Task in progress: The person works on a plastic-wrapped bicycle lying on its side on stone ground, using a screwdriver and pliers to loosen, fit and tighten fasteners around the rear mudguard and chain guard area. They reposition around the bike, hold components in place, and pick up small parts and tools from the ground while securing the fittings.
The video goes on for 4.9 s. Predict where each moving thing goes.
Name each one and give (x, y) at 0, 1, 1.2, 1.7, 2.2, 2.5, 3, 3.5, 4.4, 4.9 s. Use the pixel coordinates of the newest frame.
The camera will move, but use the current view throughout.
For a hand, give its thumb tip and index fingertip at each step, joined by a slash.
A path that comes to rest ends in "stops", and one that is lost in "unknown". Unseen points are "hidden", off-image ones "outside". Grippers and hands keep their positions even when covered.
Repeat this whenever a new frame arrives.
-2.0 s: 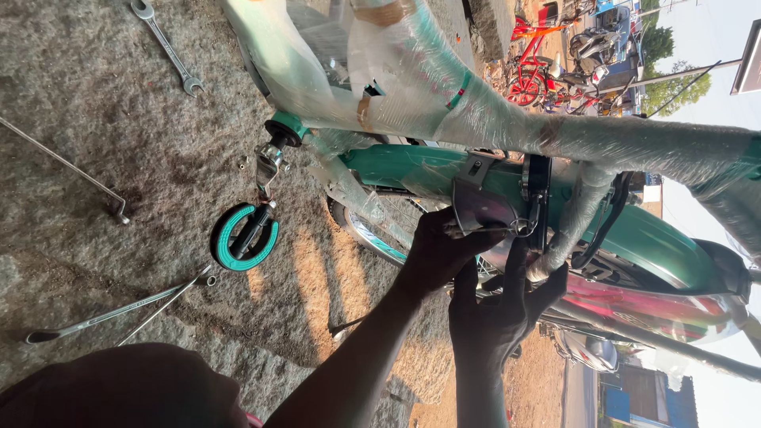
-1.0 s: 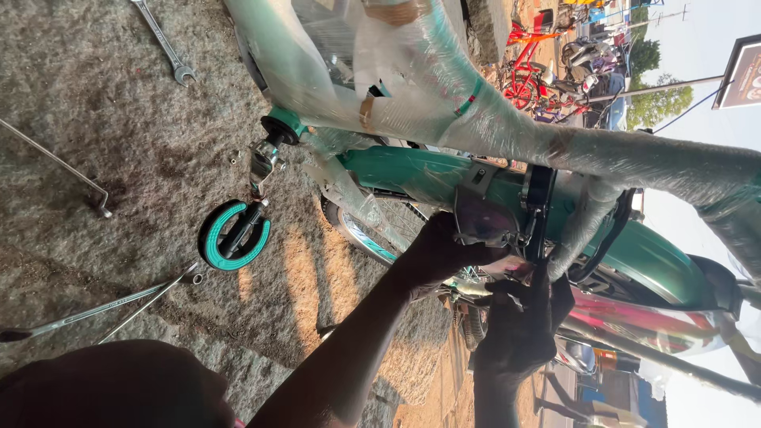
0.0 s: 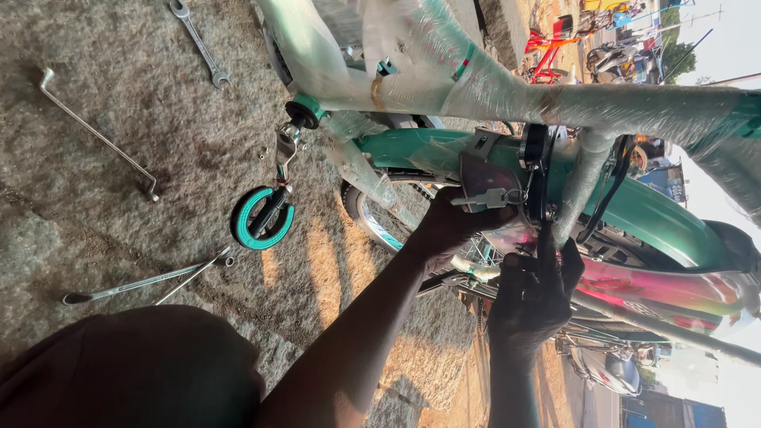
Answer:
green-handled screwdriver: (181, 285) (181, 285) (181, 285) (150, 309) (402, 358) (523, 293) (542, 286) (510, 305) (495, 315) (534, 314)
left hand: (507, 217)/(506, 197) (461, 205)/(462, 187) (472, 207)/(473, 183) (491, 213)/(486, 199) (473, 207)/(470, 189) (479, 204)/(478, 185) (474, 207)/(472, 200) (486, 210)/(489, 195) (492, 216)/(493, 196) (492, 212)/(497, 197)
right hand: (513, 258)/(546, 225) (187, 356)/(200, 345) (185, 307)/(197, 297) (193, 274)/(200, 266) (402, 305)/(409, 298) (503, 274)/(500, 261) (523, 276)/(512, 266) (515, 249)/(499, 244) (522, 254)/(503, 248) (533, 253)/(515, 252)

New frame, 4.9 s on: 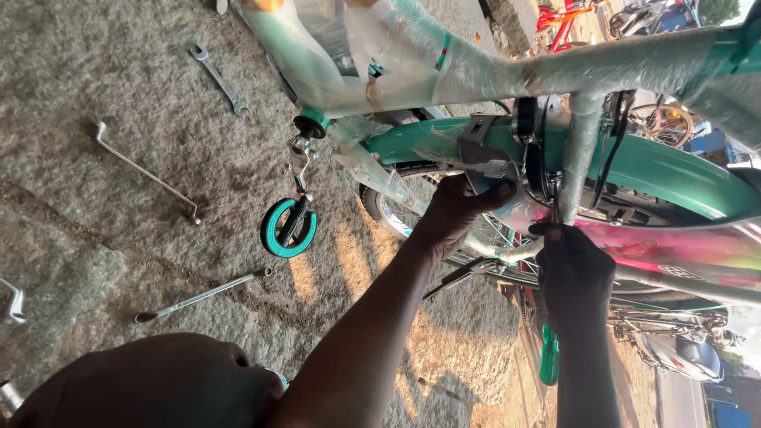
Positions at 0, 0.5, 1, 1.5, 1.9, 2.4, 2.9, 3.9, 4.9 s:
green-handled screwdriver: (553, 285) (534, 258) (551, 235) (480, 358) (448, 379) (466, 337) (456, 344) (486, 344) (492, 378)
left hand: (506, 193)/(511, 179) (515, 192)/(517, 175) (511, 195)/(516, 173) (474, 190)/(470, 170) (497, 243)/(500, 207) (497, 246)/(503, 216) (494, 246)/(500, 221) (504, 248)/(507, 211) (497, 222)/(497, 214)
right hand: (552, 229)/(534, 230) (549, 223)/(544, 219) (551, 228)/(549, 223) (481, 321)/(451, 305) (439, 398)/(426, 378) (466, 383)/(449, 353) (455, 388)/(441, 357) (486, 390)/(466, 353) (471, 392)/(434, 396)

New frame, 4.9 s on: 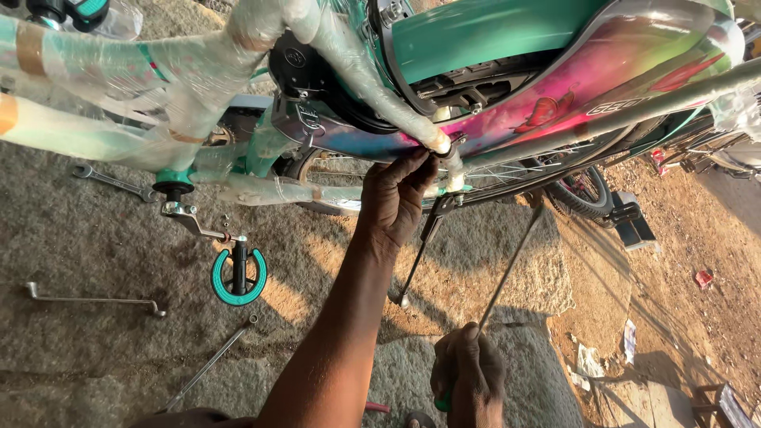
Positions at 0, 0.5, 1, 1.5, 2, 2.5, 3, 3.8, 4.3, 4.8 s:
green-handled screwdriver: (490, 307) (477, 220) (502, 152) (516, 186) (525, 218) hidden hidden (404, 319) (466, 203) outside
left hand: (416, 156)/(414, 147) (419, 165)/(411, 146) (412, 159)/(415, 152) (386, 146)/(374, 142) (349, 131)/(348, 158) (310, 287)/(314, 300) (303, 87)/(290, 55) (327, 109)/(300, 73) (346, 95)/(299, 73) (235, 63)/(249, 50)
right hand: (479, 328)/(449, 348) (465, 192)/(468, 185) (431, 156)/(438, 158) (504, 160)/(521, 143) (546, 182)/(521, 190) (361, 357)/(381, 371) (344, 277)/(346, 272) (413, 307)/(409, 299) (463, 156)/(460, 170) outside

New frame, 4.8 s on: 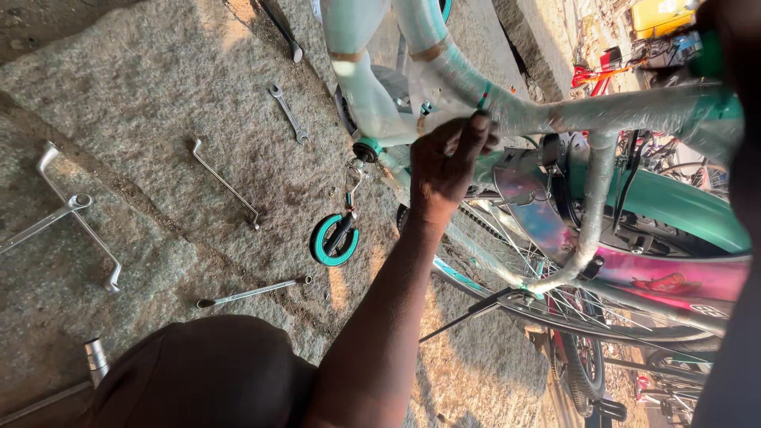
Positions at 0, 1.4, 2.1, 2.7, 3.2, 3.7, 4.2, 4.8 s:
green-handled screwdriver: (709, 57) (521, 70) (518, 76) hidden hidden (612, 416) (656, 378) (705, 376)
left hand: (488, 126)/(494, 122) (507, 153)/(508, 147) (505, 153)/(505, 145) (504, 155)/(504, 146) (512, 194)/(507, 161) (508, 173)/(510, 150) (422, 130)/(421, 133) (447, 133)/(437, 126)
right hand: (648, 111)/(678, 30) (528, 26)/(515, 11) (512, 40)/(511, 39) unknown

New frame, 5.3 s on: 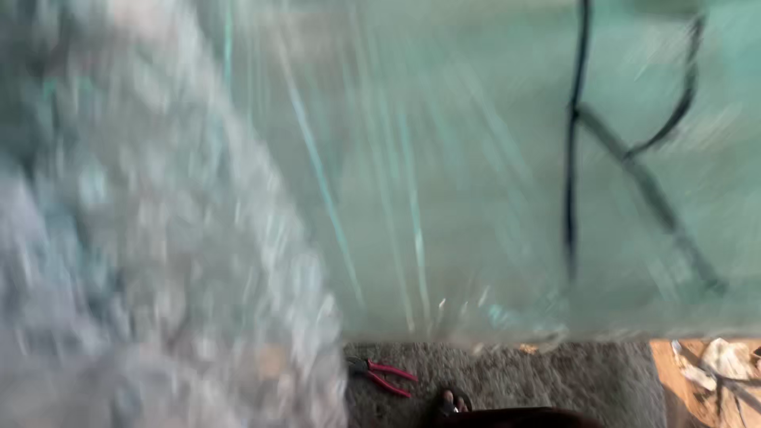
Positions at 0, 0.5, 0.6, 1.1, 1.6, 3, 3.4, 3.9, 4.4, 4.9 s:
left hand: (230, 207)/(233, 208) (190, 362)/(177, 392) outside outside outside (400, 181)/(392, 193) (409, 195)/(399, 200) (404, 200)/(395, 206) (403, 218)/(403, 214) (402, 217)/(398, 209)
right hand: (694, 172)/(683, 170) outside outside outside unknown

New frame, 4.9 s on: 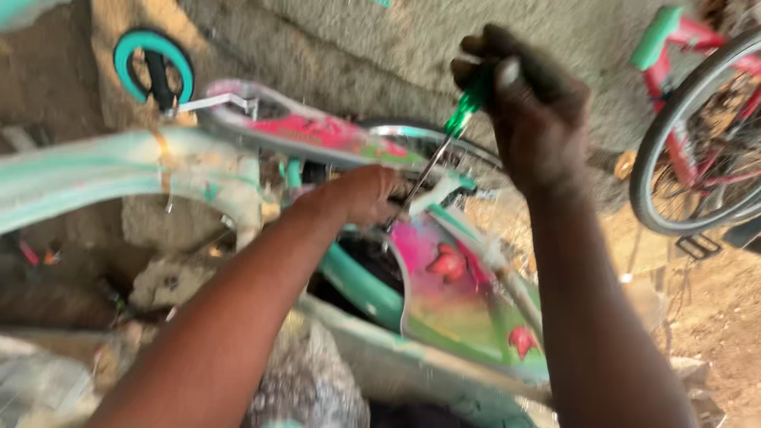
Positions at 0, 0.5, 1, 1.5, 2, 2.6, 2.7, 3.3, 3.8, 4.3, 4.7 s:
green-handled screwdriver: (447, 139) (450, 132) (448, 125) (445, 127) (441, 126) (446, 132) (439, 130) (491, 112) (554, 201) (518, 222) hidden
left hand: (402, 223)/(402, 201) (400, 224)/(400, 205) (401, 224)/(402, 205) (398, 226)/(402, 210) (377, 234)/(396, 215) (380, 234)/(395, 220) (381, 232)/(397, 219) (387, 232)/(398, 224) (379, 230)/(394, 225) (380, 223)/(395, 217) (382, 222)/(395, 212)
right hand: (490, 81)/(489, 52) (474, 56)/(484, 54) (483, 55)/(485, 39) (490, 47)/(486, 59) (485, 46)/(492, 44) (478, 42)/(479, 41) (481, 43)/(465, 45) (544, 25)/(542, 35) (441, 166)/(447, 159) (415, 226)/(407, 222) (399, 232)/(409, 221)

